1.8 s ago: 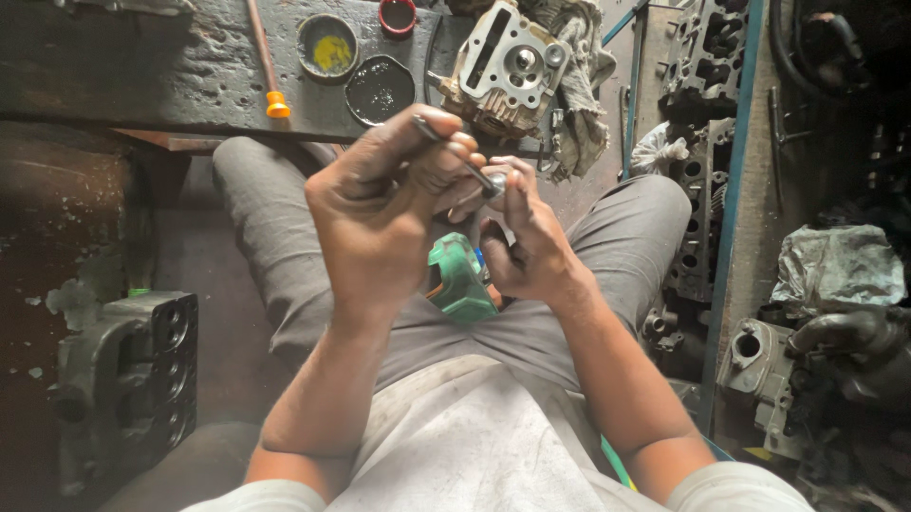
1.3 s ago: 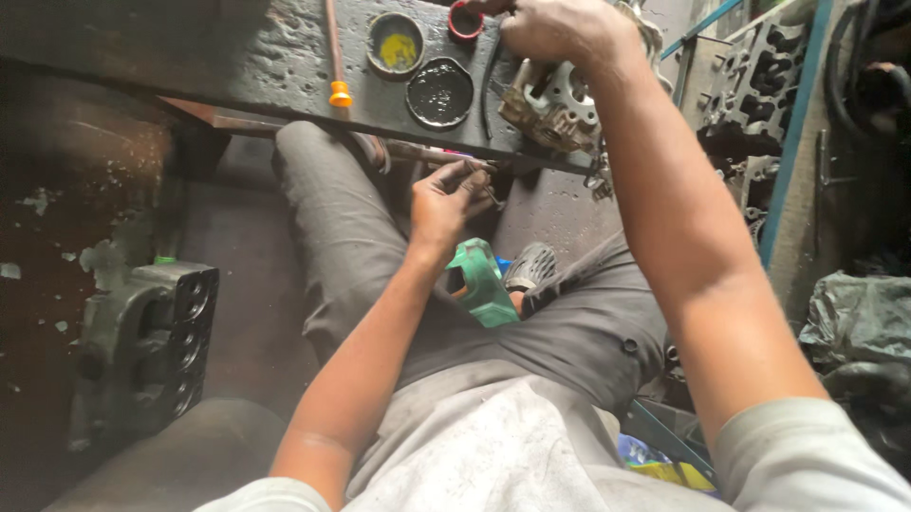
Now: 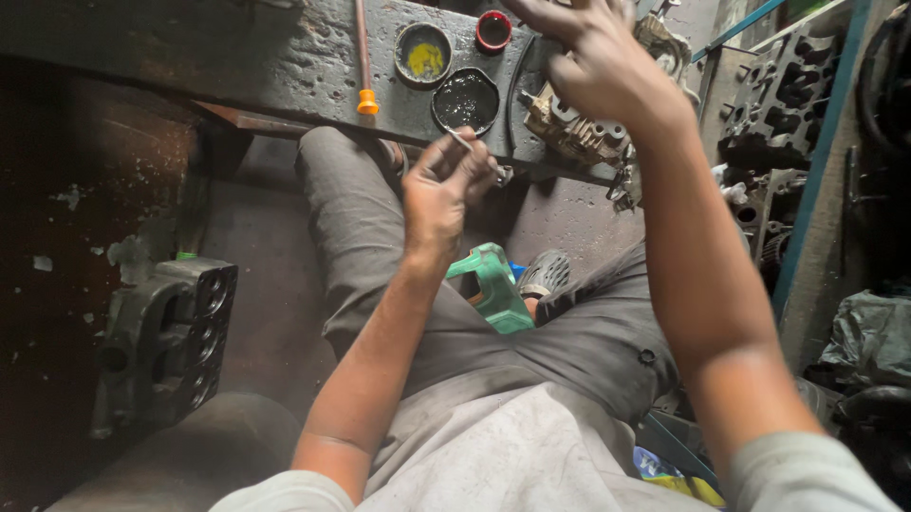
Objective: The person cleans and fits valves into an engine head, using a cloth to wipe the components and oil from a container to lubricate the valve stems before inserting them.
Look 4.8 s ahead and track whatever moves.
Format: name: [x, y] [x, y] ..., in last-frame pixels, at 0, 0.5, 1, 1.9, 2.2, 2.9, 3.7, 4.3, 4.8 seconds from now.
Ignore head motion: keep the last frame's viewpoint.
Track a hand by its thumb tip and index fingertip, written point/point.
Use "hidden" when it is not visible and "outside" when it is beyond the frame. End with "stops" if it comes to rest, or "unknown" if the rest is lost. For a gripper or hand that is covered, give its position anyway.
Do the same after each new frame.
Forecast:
metal engine valve: [475, 152] [564, 164] [587, 177] [646, 178] [644, 115] [610, 125] [597, 130] stops
short black rubber hose: [511, 90] [511, 90] [511, 90] [511, 90] [511, 90] [511, 90] [511, 90] [503, 164] [530, 212]
dirty grey rag: [684, 139] [684, 139] [684, 139] [684, 139] [684, 139] [684, 139] [652, 116] [652, 120] [651, 139]
left hand: [479, 150]/[474, 133] [567, 159]/[562, 116] [594, 175]/[584, 148] [630, 207]/[645, 193] [577, 171]/[549, 88] [560, 187]/[533, 125] [515, 170]/[495, 163] [498, 182]/[485, 178] [547, 208]/[534, 200]
right hand: [560, 71]/outside [602, 300]/[621, 188] [625, 303]/[630, 197] [659, 192]/[729, 137] [672, 110]/[771, 80] [636, 147]/[667, 72] [644, 158]/[638, 148] [647, 175]/[647, 155] [531, 236]/[526, 191]

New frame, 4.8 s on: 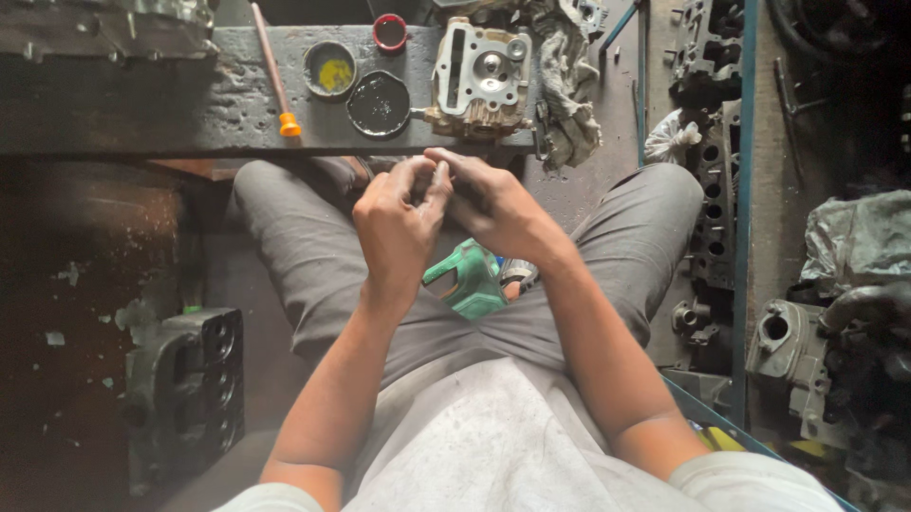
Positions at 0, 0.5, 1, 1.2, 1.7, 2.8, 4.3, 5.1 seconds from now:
small aluminium cylinder head: [483, 77] [496, 74] [482, 72] [482, 74] [481, 83] [480, 82] [495, 53] [489, 79]
short black rubber hose: [427, 174] [484, 190] hidden hidden hidden hidden [494, 156] [494, 153]
left hand: [444, 167]/[432, 163] [495, 143]/[498, 75] [485, 128]/[490, 81] [489, 130]/[495, 84] [481, 122]/[485, 111] [486, 139]/[483, 112] [509, 65]/[497, 22] [497, 136]/[473, 65]
right hand: [448, 199]/[432, 158] [473, 159]/[479, 145] [478, 143]/[474, 128] [476, 148]/[476, 131] [472, 160]/[477, 141] [480, 165]/[480, 143] [502, 107]/[496, 112] [486, 171]/[474, 160]

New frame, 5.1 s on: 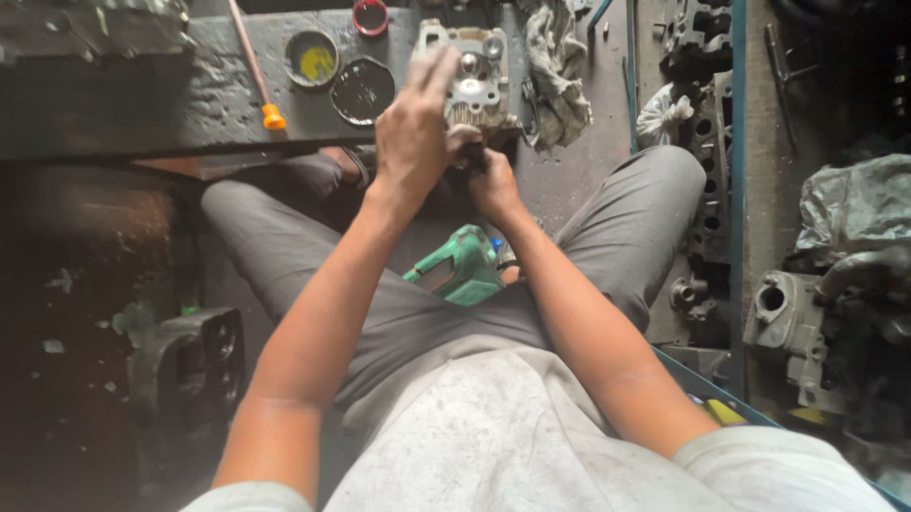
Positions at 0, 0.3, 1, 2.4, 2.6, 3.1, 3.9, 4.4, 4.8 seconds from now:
metal engine valve: [470, 87] [470, 87] [457, 112] [465, 109] [463, 110] [456, 115] [451, 123] [460, 114] [460, 111]
left hand: [477, 135]/[446, 65] [482, 139]/[389, 67] [442, 184]/[454, 192] [453, 192]/[470, 190] [446, 185]/[453, 187] [454, 180]/[468, 189] [444, 185]/[457, 190] [450, 195]/[470, 203] [447, 193]/[469, 201]
right hand: [472, 168]/[459, 158] [467, 167]/[467, 157] [452, 191]/[435, 193] [492, 154]/[482, 156] [451, 197]/[443, 198] [457, 187]/[450, 188] [458, 189]/[451, 191] [489, 152]/[481, 154] [489, 150]/[481, 152]

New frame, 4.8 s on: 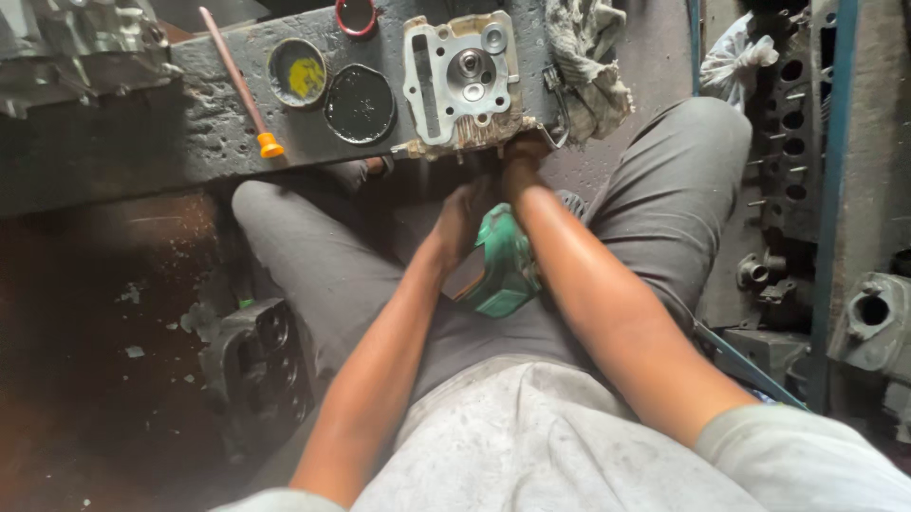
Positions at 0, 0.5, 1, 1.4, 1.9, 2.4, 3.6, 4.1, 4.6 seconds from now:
left hand: [469, 184]/[496, 188] [471, 179]/[480, 180] [465, 170]/[476, 179] [461, 171]/[476, 178] [462, 180]/[476, 184] [473, 183]/[489, 185] [468, 177]/[487, 183] [474, 185]/[495, 185] [475, 183]/[499, 183]
right hand: [513, 127]/[505, 129] [508, 136]/[500, 138] [473, 182]/[469, 182] [467, 177]/[463, 177] [468, 181]/[464, 181] [502, 130]/[496, 132] [493, 149]/[489, 150] [515, 119]/[510, 121] [512, 119]/[507, 121]

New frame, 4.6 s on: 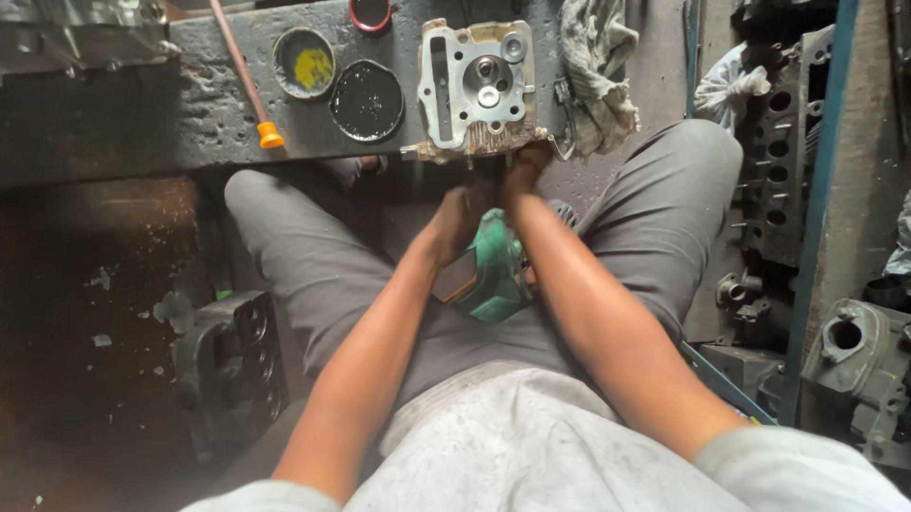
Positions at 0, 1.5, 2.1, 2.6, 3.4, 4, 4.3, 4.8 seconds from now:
metal engine valve: [488, 95] [477, 84] [477, 84] [474, 77] [473, 85] [479, 77] [475, 77] [481, 85]
left hand: [473, 186]/[496, 188] [313, 131]/[294, 85] [386, 124]/[354, 79] [487, 150]/[468, 94] [493, 146]/[435, 72] [495, 144]/[439, 71] [401, 173]/[387, 162] [468, 184]/[487, 182]
right hand: [517, 126]/[512, 126] [486, 188]/[487, 173] [495, 188]/[493, 171] [482, 177]/[484, 170] [489, 182]/[488, 169] [488, 186]/[484, 170] [493, 186]/[495, 166] [500, 149]/[510, 136]

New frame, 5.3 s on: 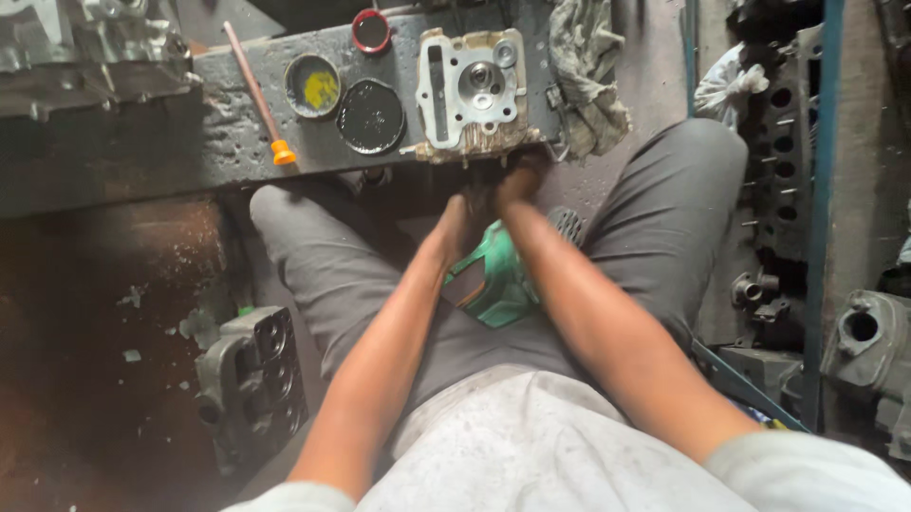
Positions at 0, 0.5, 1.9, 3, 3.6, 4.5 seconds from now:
metal engine valve: [483, 100] [481, 100] [473, 118] [477, 127] [490, 111] [479, 114]
left hand: [476, 193]/[492, 198] [472, 184]/[489, 199] [466, 212]/[488, 208] [469, 208]/[483, 214] [475, 190]/[499, 196] [468, 193]/[479, 203]
right hand: [494, 173]/[502, 161] [461, 208]/[467, 195] [496, 172]/[502, 165] [468, 206]/[471, 200] [504, 168]/[507, 164] [476, 195]/[478, 192]

